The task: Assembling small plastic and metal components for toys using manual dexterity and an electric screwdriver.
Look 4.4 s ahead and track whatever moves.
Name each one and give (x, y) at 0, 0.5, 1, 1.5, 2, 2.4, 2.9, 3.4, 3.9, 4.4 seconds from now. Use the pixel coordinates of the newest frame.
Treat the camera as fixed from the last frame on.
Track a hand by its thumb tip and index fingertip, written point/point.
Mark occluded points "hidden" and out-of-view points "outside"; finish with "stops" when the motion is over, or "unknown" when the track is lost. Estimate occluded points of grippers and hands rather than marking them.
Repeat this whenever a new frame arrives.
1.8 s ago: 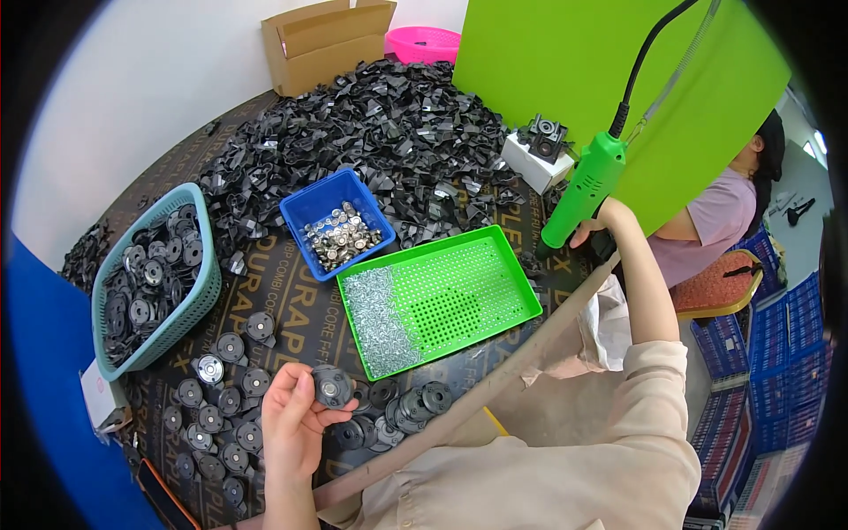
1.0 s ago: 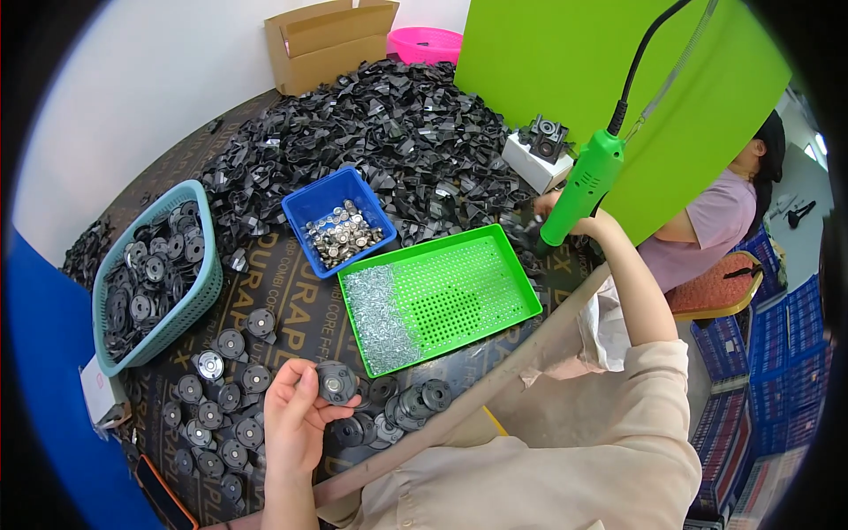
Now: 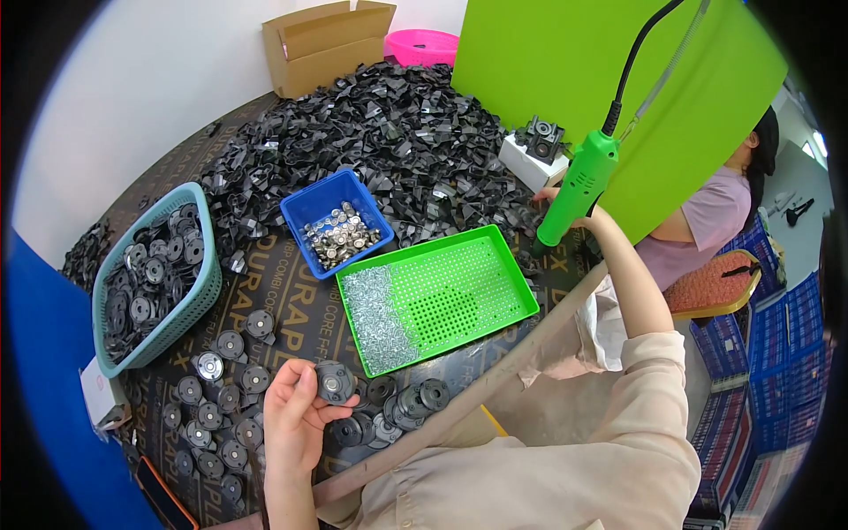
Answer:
black plastic disc: (334, 382) (333, 385) (335, 382) (342, 375) (337, 361) (351, 359) (345, 359) (340, 366) (289, 358) (292, 356)
black plastic clip: hidden hidden hidden (533, 316) (379, 301) (369, 326) (344, 354) (345, 364) (293, 354) hidden
left hand: (303, 368)/(315, 371) (298, 365)/(314, 375) (305, 368)/(315, 373) (307, 367)/(322, 367) (305, 360)/(324, 357) (323, 364)/(340, 351) (326, 369)/(335, 364) (325, 363)/(334, 368) (276, 355)/(278, 349) (302, 385)/(297, 372)
right hand: (548, 235)/(536, 205) (536, 275)/(514, 245) (558, 265)/(551, 240) (524, 329)/(513, 312) (375, 304)/(361, 269) (375, 331)/(366, 313) (352, 359)/(345, 347) (355, 364)/(352, 355) (353, 243)/(339, 220) (341, 233)/(336, 232)

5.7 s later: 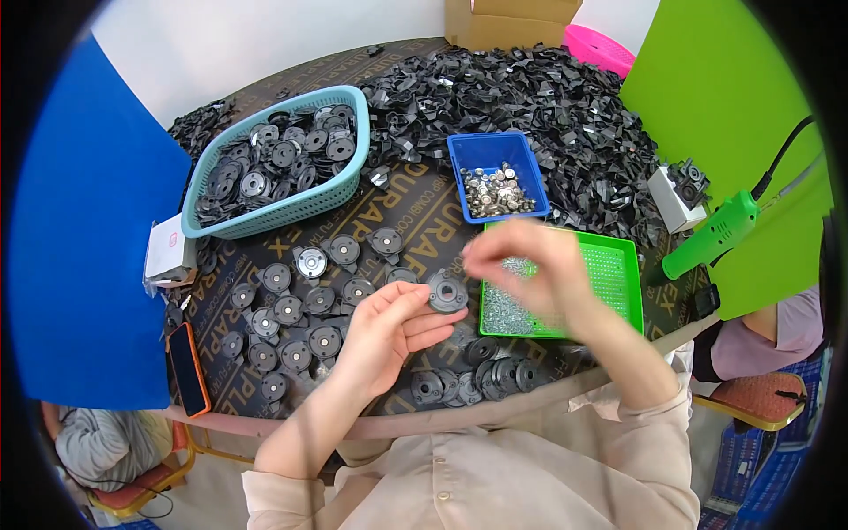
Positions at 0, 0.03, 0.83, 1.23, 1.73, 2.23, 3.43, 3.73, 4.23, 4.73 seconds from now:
black plastic disc: (447, 293) (453, 292) (446, 313) (460, 318) (457, 327) (437, 313) hidden hidden (364, 343) (364, 343)
black plastic disc: (425, 387) (425, 387) (425, 387) (425, 387) (425, 387) (425, 387) (437, 345) (455, 303) (463, 317) (466, 314)
black plastic clip: hidden hidden hidden hidden (462, 331) (440, 311) hidden hidden hidden hidden
small silver metal insert: (465, 253) (464, 256) (446, 313) (460, 317) hidden hidden hidden hidden hidden hidden
small silver metal insert: hidden hidden hidden hidden hidden hidden (491, 183) (482, 230) (462, 318) (468, 313)
left hand: (425, 290)/(432, 292) (429, 290)/(437, 292) (423, 304)/(438, 308) (429, 307)/(449, 304) (437, 319)/(452, 314) (441, 324)/(435, 306) (435, 345)/(434, 323) (428, 288)/(451, 287) (439, 306)/(456, 303) (446, 307)/(458, 300)
right hand: (490, 256)/(485, 241) (486, 276)/(479, 264) (655, 323)/(659, 310) (668, 329)/(672, 323) (473, 335)/(471, 326) (509, 276)/(510, 243) (495, 183)/(495, 165) (479, 322)/(462, 302) (512, 266)/(511, 251) (605, 218)/(596, 202)

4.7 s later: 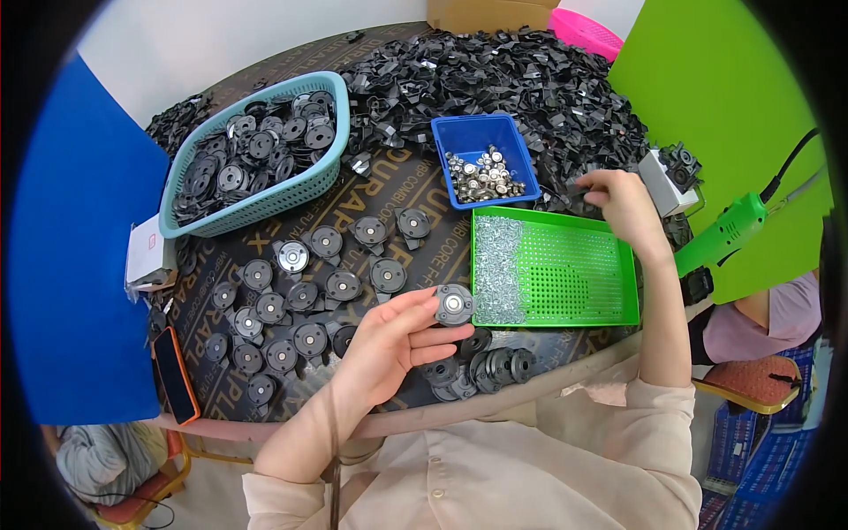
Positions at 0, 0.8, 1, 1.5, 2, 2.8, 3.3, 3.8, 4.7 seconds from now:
black plastic disc: (452, 305) (442, 308) (459, 318) (457, 316) (457, 326) (460, 329) (458, 330) (459, 326) (432, 294)
black plastic clip: (578, 188) (526, 319) (507, 314) (505, 332) (467, 329) (467, 325) (462, 327) (461, 326) hidden
left hand: (430, 299)/(442, 290) (419, 293)/(436, 300) (431, 305)/(444, 312) (431, 308)/(445, 313) (439, 314)/(454, 321) (447, 316)/(455, 326) (443, 318)/(453, 326) (444, 317)/(451, 324) (416, 312)/(431, 274)
right hand: (591, 200)/(581, 184) (541, 331)/(544, 315) (528, 331)/(535, 324) (485, 340)/(512, 334) (482, 349)/(483, 293) (474, 337)/(474, 312) (474, 331)/(472, 319) (475, 326)/(476, 319) (477, 186)/(471, 179)

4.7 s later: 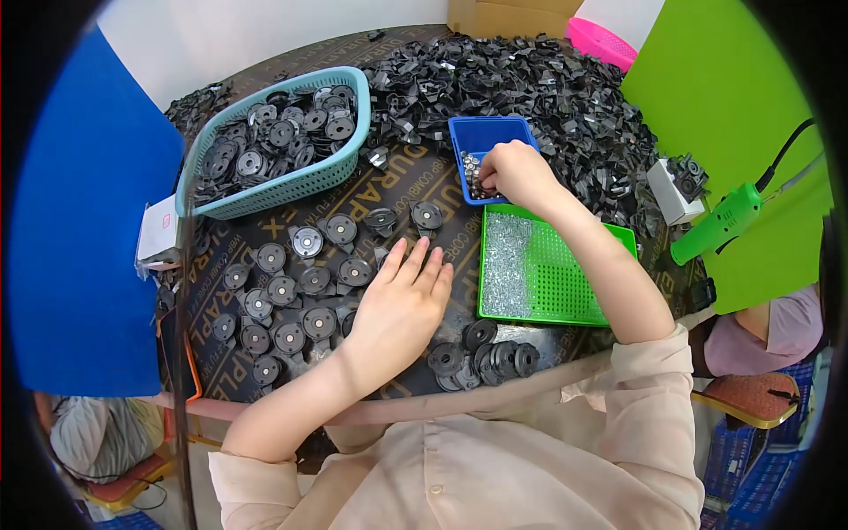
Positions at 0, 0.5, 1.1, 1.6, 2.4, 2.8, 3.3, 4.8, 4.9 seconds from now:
black plastic disc: (444, 286) (430, 268) (444, 260) stops
black plastic disc: (447, 358) (447, 358) (447, 358) (450, 356) (445, 256) (454, 274) (454, 271) (401, 304) (395, 295)
small silver metal insert: hidden hidden hidden (483, 170) (458, 265) (454, 272) (454, 272) hidden hidden
left hand: (426, 302)/(444, 266) (407, 305)/(418, 279) (437, 292)/(441, 266) (455, 370)/(454, 335) (425, 242)/(447, 253) (434, 264)/(455, 263) (424, 264)/(449, 263) (398, 346)/(408, 322) (397, 336)/(405, 315)
right hand: (491, 187)/(486, 180) (495, 170)/(488, 164) (503, 166)/(492, 158) (487, 163)/(496, 158) (469, 267)/(475, 261) (467, 274)/(471, 257) (588, 185)/(593, 186) (478, 190)/(471, 164) (481, 190)/(477, 174)

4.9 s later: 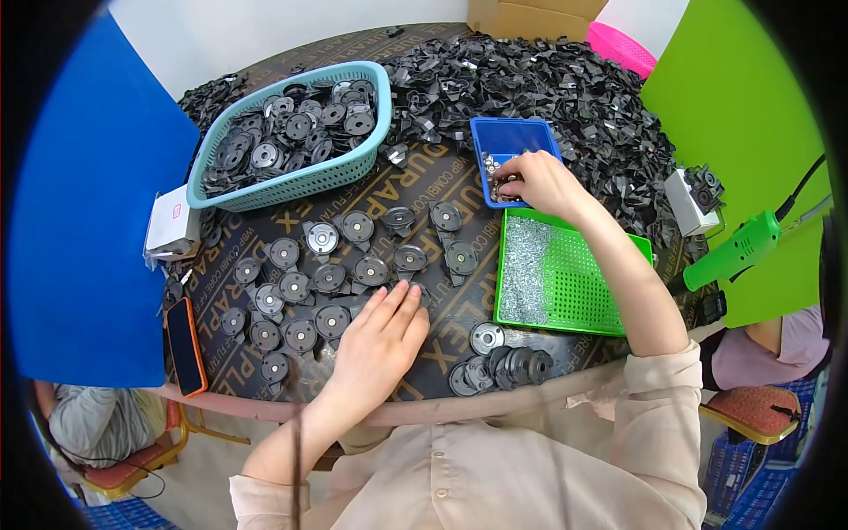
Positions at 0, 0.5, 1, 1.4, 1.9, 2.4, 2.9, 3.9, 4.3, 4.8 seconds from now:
black plastic disc: (486, 338) (490, 336) (474, 309) (479, 283) (459, 307) (480, 327) (480, 299) (472, 303) (479, 301) (471, 305)
black plastic clip: hidden hidden hidden hidden hidden hidden hidden (605, 248) (566, 268) (478, 309)
small silver metal insert: hidden hidden (525, 160) (480, 273) (465, 303) (485, 320) (469, 301) (477, 300) (480, 300) hidden
left hand: (413, 336)/(422, 315) (472, 357)/(482, 332) (476, 321)/(478, 312) (452, 277)/(467, 276) (440, 274)/(458, 286) (456, 303)/(475, 310) (453, 292)/(463, 294) (460, 304)/(461, 282) (450, 292)/(468, 286) (452, 296)/(464, 296)
right hand: (502, 191)/(498, 174) (513, 168)/(510, 155) (531, 169)/(532, 157) (499, 287)/(494, 284) (480, 330)/(478, 317) (513, 342)/(512, 337) (589, 179)/(606, 165) (595, 243)/(611, 235) (564, 282)/(574, 270) (481, 311)/(484, 303)

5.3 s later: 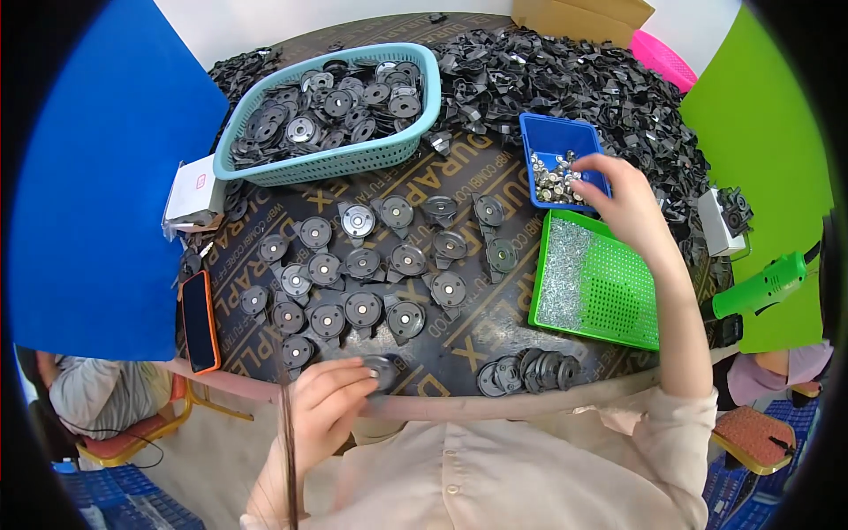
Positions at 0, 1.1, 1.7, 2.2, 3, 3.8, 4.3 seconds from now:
black plastic disc: (378, 374) (352, 360) stops
black plastic disc: (492, 379) (500, 371) (530, 301) (523, 305) (528, 304) (480, 371) (389, 356)
black plastic clip: hidden hidden hidden hidden (578, 274) (492, 366) hidden
small silver metal insert: hidden (572, 158) (530, 302) (521, 304) (527, 304) hidden hidden
left hand: (373, 399)/(378, 386) (506, 384)/(497, 365) (507, 289)/(524, 282) (505, 300)/(522, 297) (503, 300)/(524, 296) (483, 385)/(493, 355) (376, 392)/(390, 371)
right hand: (578, 188)/(580, 171) (579, 167)/(580, 163) (552, 320)/(548, 302) (614, 227)/(616, 213) (599, 284)/(602, 250) (595, 272)/(595, 250) (537, 182)/(532, 157)

